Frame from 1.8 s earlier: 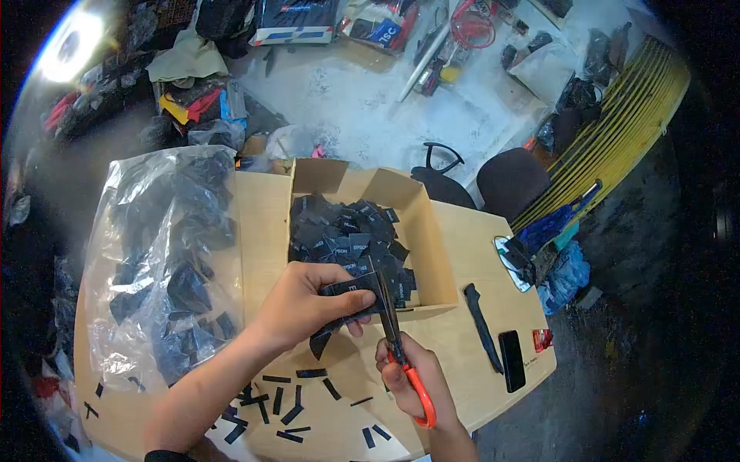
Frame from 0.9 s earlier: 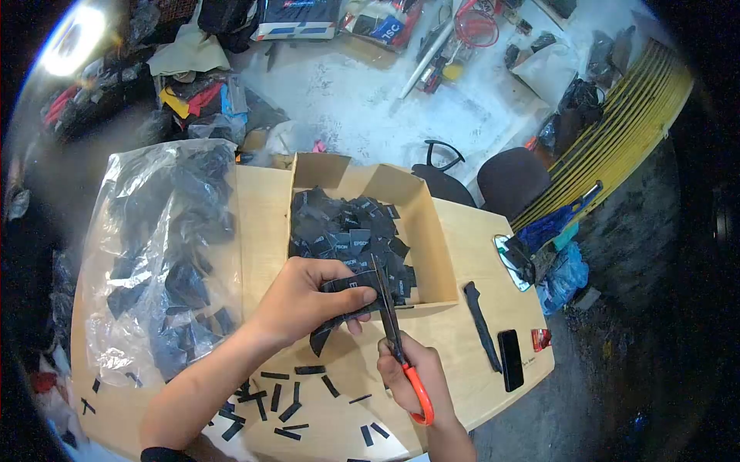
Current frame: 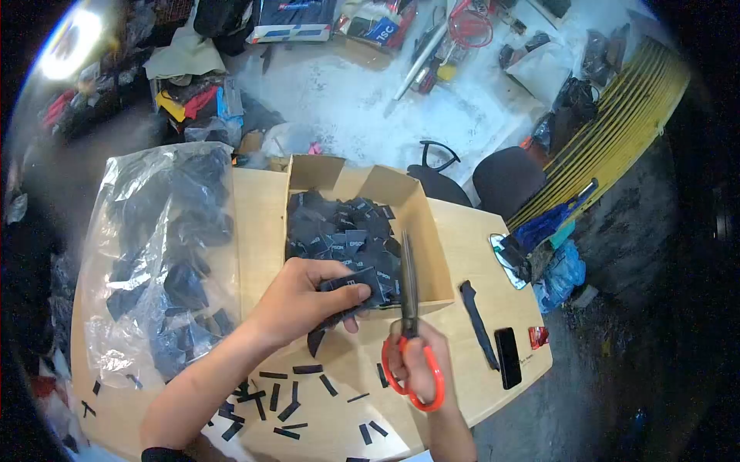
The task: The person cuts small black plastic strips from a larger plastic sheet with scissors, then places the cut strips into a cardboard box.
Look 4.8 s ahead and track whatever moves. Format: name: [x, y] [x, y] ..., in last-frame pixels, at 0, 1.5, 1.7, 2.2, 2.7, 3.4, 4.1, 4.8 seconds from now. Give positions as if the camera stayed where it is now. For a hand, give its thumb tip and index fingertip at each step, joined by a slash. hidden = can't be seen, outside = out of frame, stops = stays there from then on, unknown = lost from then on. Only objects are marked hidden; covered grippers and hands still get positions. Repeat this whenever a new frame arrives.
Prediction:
orange-handled scissors: [410, 335] [409, 379] [405, 368] [399, 358] [396, 360] [402, 363] [494, 319] [481, 310]
black Epson label strip: [345, 289] [376, 306] [387, 313] [388, 310] [387, 306] [381, 306] [402, 335] [392, 315]
left hand: [365, 290]/[363, 300] [380, 309]/[377, 309] [387, 318]/[382, 316] [384, 321]/[374, 319] [382, 323]/[380, 312] [374, 310]/[368, 297] [394, 350]/[388, 333] [386, 320]/[383, 320]
right hand: [402, 341]/[395, 348] [389, 401]/[392, 376] [384, 392]/[387, 370] [375, 381]/[384, 357] [369, 380]/[383, 355] [404, 346]/[383, 354] [439, 330]/[460, 305] [437, 316]/[453, 297]

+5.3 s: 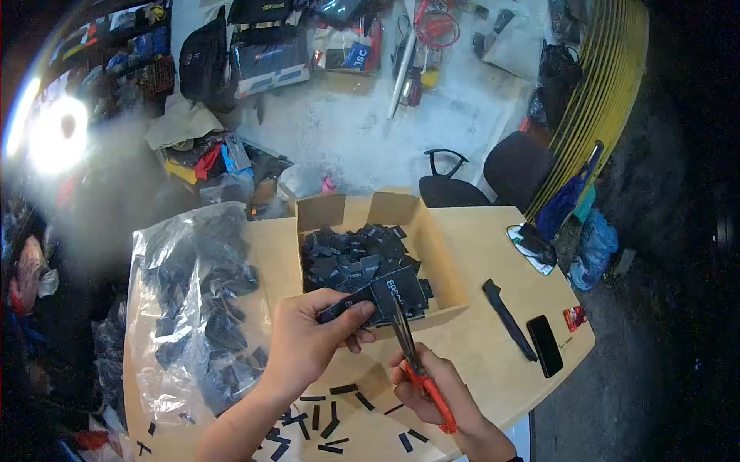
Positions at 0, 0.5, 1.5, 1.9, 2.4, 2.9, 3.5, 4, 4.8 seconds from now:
orange-handled scissors: [412, 359] [407, 360] [408, 361] [408, 359] [406, 359] [402, 354] [395, 345] [457, 322] [483, 308]
black Epson label strip: [370, 300] [380, 309] [382, 310] [383, 310] [381, 308] [358, 309] [352, 298] [379, 329] [393, 329]
left hand: [369, 306]/[366, 314] [376, 320]/[372, 322] [378, 322]/[377, 321] [379, 321]/[378, 320] [375, 319]/[371, 324] [371, 311]/[368, 317] [368, 300]/[364, 307] [388, 328]/[392, 331] [393, 334]/[394, 329]
right hand: [416, 349]/[396, 366] [381, 393]/[391, 367] [387, 385]/[395, 371] [394, 381]/[397, 371] [393, 373]/[399, 372] [386, 367]/[393, 369] [378, 353]/[388, 357] [427, 332]/[433, 325] [439, 321]/[453, 300]

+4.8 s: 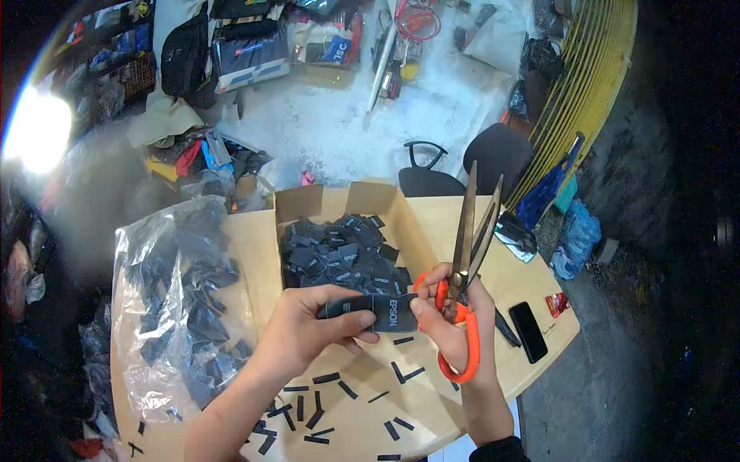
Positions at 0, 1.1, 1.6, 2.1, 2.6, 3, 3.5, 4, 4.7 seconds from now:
orange-handled scissors: [459, 289] [416, 344] [397, 342] [393, 344] [392, 345] [390, 345] stops
black Epson label strip: [370, 312] [348, 279] [355, 292] [355, 294] [356, 294] [354, 295] [355, 294] [353, 294] [331, 299]
left hand: [370, 316]/[371, 312] [342, 288]/[342, 291] [356, 303]/[357, 296] [352, 302]/[356, 295] [353, 303]/[354, 295] [352, 304]/[352, 299] [352, 304]/[352, 301] [353, 304]/[353, 301] [351, 298]/[350, 299]
right hand: [415, 303]/[428, 281] [390, 348]/[392, 332] [367, 374]/[378, 344] [362, 375]/[373, 345] [360, 375]/[372, 348] [358, 374]/[373, 349] [362, 363]/[376, 353] [368, 364]/[376, 354] [361, 357]/[379, 353]

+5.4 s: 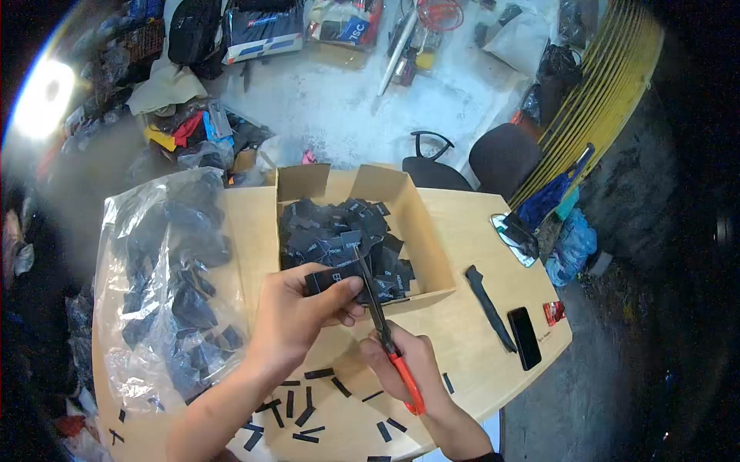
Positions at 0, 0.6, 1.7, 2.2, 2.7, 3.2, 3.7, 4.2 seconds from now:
orange-handled scissors: [384, 336] [377, 332] [455, 323] [455, 322] [473, 320] [468, 320] [471, 321] [446, 344]
black Epson label strip: [334, 280] [327, 273] [381, 350] [374, 330] [397, 326] [399, 316] [390, 328] [378, 319]
left hand: [356, 282]/[354, 287] [348, 274]/[346, 281] [398, 368]/[391, 355] [391, 351]/[391, 341] [386, 339]/[385, 327] [401, 337]/[392, 313] [401, 337]/[396, 327] [390, 327]/[387, 316]
right hand: [362, 345]/[374, 345] [356, 336]/[364, 338] [401, 342]/[422, 312] [404, 341]/[421, 314] [417, 333]/[439, 308] [419, 326]/[434, 305] [417, 332]/[434, 307] [398, 361]/[417, 332]

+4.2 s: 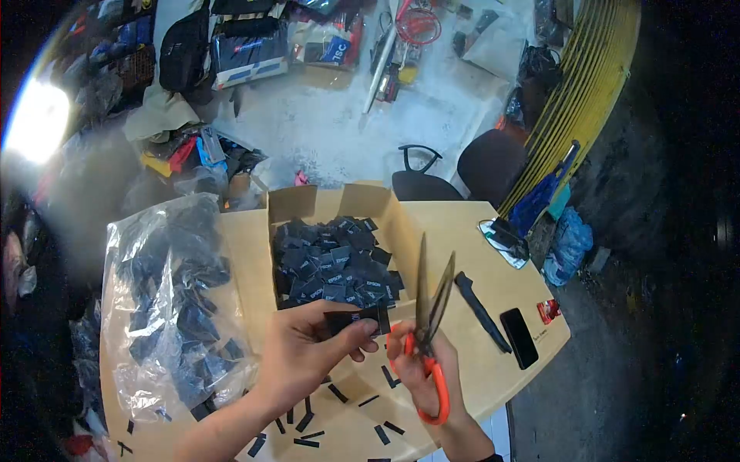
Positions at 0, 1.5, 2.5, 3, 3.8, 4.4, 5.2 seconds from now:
orange-handled scissors: [424, 343] [395, 371] [394, 370] [394, 370] [394, 371] [414, 407] [485, 386]
black Epson label strip: [357, 321] [349, 334] [349, 332] [349, 334] [351, 337] [389, 364] [359, 299]
left hand: [368, 327]/[366, 318] [365, 338]/[358, 326] [366, 339]/[359, 330] [368, 340]/[360, 334] [371, 342]/[365, 334] [407, 370]/[398, 371] [367, 311]/[360, 296]
right hand: [380, 360]/[397, 333] [357, 401]/[371, 374] [357, 392]/[380, 383] [358, 392]/[381, 386] [360, 393]/[381, 386] [387, 414]/[399, 417] [493, 390]/[466, 395]

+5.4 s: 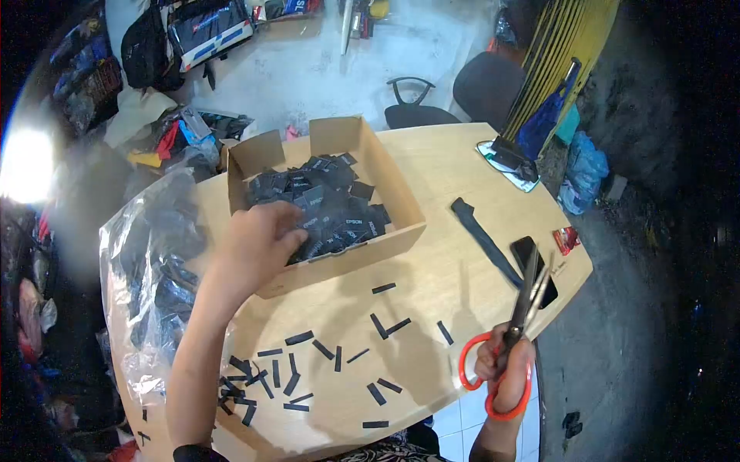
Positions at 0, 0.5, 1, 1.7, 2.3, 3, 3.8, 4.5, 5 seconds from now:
orange-handled scissors: [513, 335] [550, 330] [563, 352] [545, 325] [527, 242] [451, 270] [417, 351] [409, 353] [404, 353]
long black Epson label strip: [486, 243] [486, 243] [486, 241] [516, 150] [337, 305] [317, 307] [322, 318] [319, 323] [321, 324]
left hand: [300, 236]/[297, 219] [451, 290]/[458, 280] [502, 278]/[508, 271] [535, 151]/[527, 139] [378, 331]/[372, 293] [356, 304]/[360, 288] [358, 315]/[355, 293] [353, 318]/[351, 304] [354, 319]/[350, 308]
right hand: [527, 337]/[497, 346] [557, 330]/[532, 342] [565, 348]/[547, 359] [531, 327]/[525, 334] [424, 276]/[451, 222] [368, 287]/[390, 253] [369, 390]/[385, 338] [359, 397]/[380, 341] [354, 401]/[375, 345]

